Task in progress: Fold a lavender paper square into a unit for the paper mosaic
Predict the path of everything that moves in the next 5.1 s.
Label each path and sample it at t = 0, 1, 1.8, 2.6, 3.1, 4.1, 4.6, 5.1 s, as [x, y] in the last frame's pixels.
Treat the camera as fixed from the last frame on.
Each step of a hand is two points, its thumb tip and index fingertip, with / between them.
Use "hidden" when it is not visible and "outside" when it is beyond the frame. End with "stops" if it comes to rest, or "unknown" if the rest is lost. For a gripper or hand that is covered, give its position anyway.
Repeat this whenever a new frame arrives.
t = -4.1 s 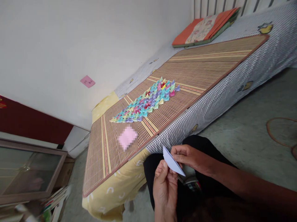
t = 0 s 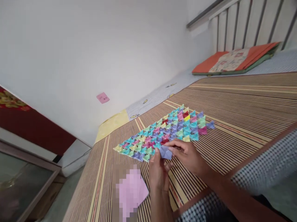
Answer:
lavender folded paper: [164, 152] [167, 158] [165, 162] [172, 157] [170, 162] [169, 159] [168, 158] [163, 160]
left hand: [158, 146]/[164, 147] [162, 151]/[164, 152] [160, 156]/[161, 155] [176, 157]/[175, 149] [173, 158]/[176, 159] [169, 156]/[169, 154] [168, 157]/[168, 154] [160, 155]/[163, 158]
right hand: [168, 147]/[164, 147] [170, 155]/[170, 155] [166, 163]/[166, 158] [175, 154]/[168, 151] [173, 161]/[167, 158] [171, 161]/[166, 158] [171, 160]/[165, 158] [165, 167]/[159, 159]

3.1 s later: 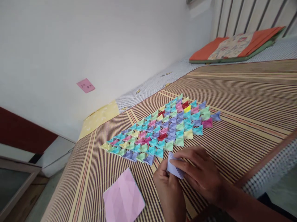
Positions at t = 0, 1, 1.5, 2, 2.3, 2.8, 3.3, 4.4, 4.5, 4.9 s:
lavender folded paper: [174, 166] [172, 162] [171, 161] [164, 165] [174, 165] [181, 168] [178, 172] [167, 161] stops
left hand: [177, 161]/[182, 162] [172, 159]/[171, 154] [172, 161]/[169, 155] [161, 159]/[164, 161] [167, 160]/[175, 165] [174, 159]/[182, 167] [178, 165]/[177, 173] [164, 158]/[163, 161] [163, 159]/[166, 160] [167, 163]/[164, 156]
right hand: [180, 166]/[170, 162] [177, 166]/[169, 161] [176, 165]/[168, 162] [167, 174]/[159, 165] [175, 153]/[170, 155] [177, 153]/[178, 161] [172, 157]/[175, 164] [174, 164]/[169, 159] [175, 163]/[170, 157] [177, 158]/[173, 157]

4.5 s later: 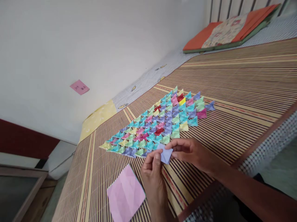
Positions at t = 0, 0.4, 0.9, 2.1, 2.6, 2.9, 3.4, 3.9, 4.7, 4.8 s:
lavender folded paper: [165, 154] [164, 153] [165, 153] [171, 157] [172, 160] [172, 160] [175, 162] [177, 161] [169, 147] [168, 146]
left hand: [159, 153]/[162, 153] [163, 157]/[160, 150] [164, 158]/[160, 150] [166, 152]/[162, 149] [166, 153]/[170, 155] [168, 153]/[171, 155] [172, 153]/[173, 159] [170, 154]/[170, 162] [166, 152]/[168, 157] [169, 152]/[168, 157]
right hand: [170, 156]/[166, 151] [171, 151]/[168, 150] [171, 161]/[167, 150] [171, 149]/[176, 154] [170, 150]/[175, 156] [170, 151]/[175, 156] [171, 152]/[177, 156] [172, 151]/[176, 153] [169, 153]/[175, 158] [169, 151]/[177, 156]

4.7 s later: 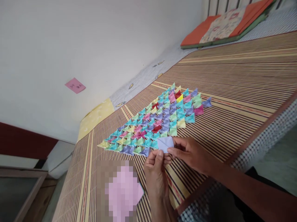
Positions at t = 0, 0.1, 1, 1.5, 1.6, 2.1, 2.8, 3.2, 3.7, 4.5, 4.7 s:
lavender folded paper: [166, 144] [165, 143] [162, 147] [163, 145] [164, 146] [165, 148] [169, 157] [173, 157] [163, 149] [165, 149] [162, 149]
left hand: [163, 149]/[165, 154] [166, 149]/[165, 154] [158, 152]/[158, 149] [160, 150]/[160, 149] [160, 150]/[161, 150] [162, 149]/[159, 154] [166, 152]/[167, 153] [168, 153]/[169, 155] [161, 151]/[160, 154] [164, 150]/[163, 152] [160, 150]/[159, 152]
right hand: [166, 151]/[172, 155] [166, 148]/[174, 153] [170, 147]/[164, 147] [170, 146]/[170, 150] [170, 147]/[171, 149] [171, 146]/[174, 151] [171, 150]/[170, 148] [170, 144]/[175, 153] [167, 155]/[175, 162] stops

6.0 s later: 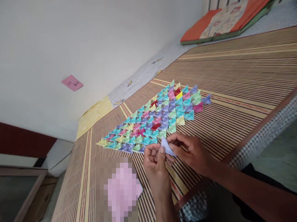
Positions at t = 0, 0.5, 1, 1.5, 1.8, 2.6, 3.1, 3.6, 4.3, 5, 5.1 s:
lavender folded paper: [167, 147] [166, 142] [166, 145] [170, 144] [171, 146] [166, 150] [173, 146] [175, 146] [174, 145] [171, 144] [171, 144]
left hand: [164, 145]/[161, 147] [170, 145]/[165, 144] [170, 145]/[164, 145] [171, 145]/[165, 141] [165, 144]/[171, 141] [169, 148]/[162, 138] [177, 150]/[166, 135] [180, 147]/[179, 150] [178, 144]/[185, 145] [167, 144]/[178, 146] [167, 144]/[177, 147]
right hand: [170, 144]/[168, 146] [171, 144]/[172, 147] [170, 144]/[170, 146] [173, 143]/[168, 142] [172, 145]/[167, 145] [170, 142]/[168, 145] [169, 143]/[171, 146] [171, 139]/[174, 143] [170, 139]/[174, 146] [172, 137]/[180, 146] [172, 137]/[179, 146]

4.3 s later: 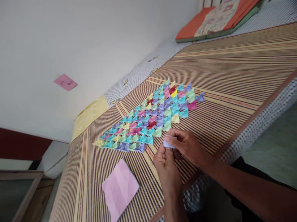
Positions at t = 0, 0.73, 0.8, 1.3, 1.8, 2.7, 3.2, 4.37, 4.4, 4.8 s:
lavender folded paper: [168, 142] [166, 142] [165, 142] [166, 143] [159, 146] [162, 143] stops
left hand: [172, 141]/[179, 142] [162, 142]/[173, 143] [162, 142]/[172, 144] [170, 147]/[163, 139] [156, 144]/[159, 146] [158, 143]/[158, 144] [160, 143]/[160, 142] [157, 142]/[161, 144] [157, 142]/[161, 143] [154, 143]/[162, 145]
right hand: [164, 137]/[168, 144] [166, 135]/[174, 144] [166, 135]/[174, 144] [166, 135]/[173, 142] [164, 144]/[164, 144] [167, 140]/[168, 143] [168, 141]/[169, 146] [164, 140]/[167, 144] stops

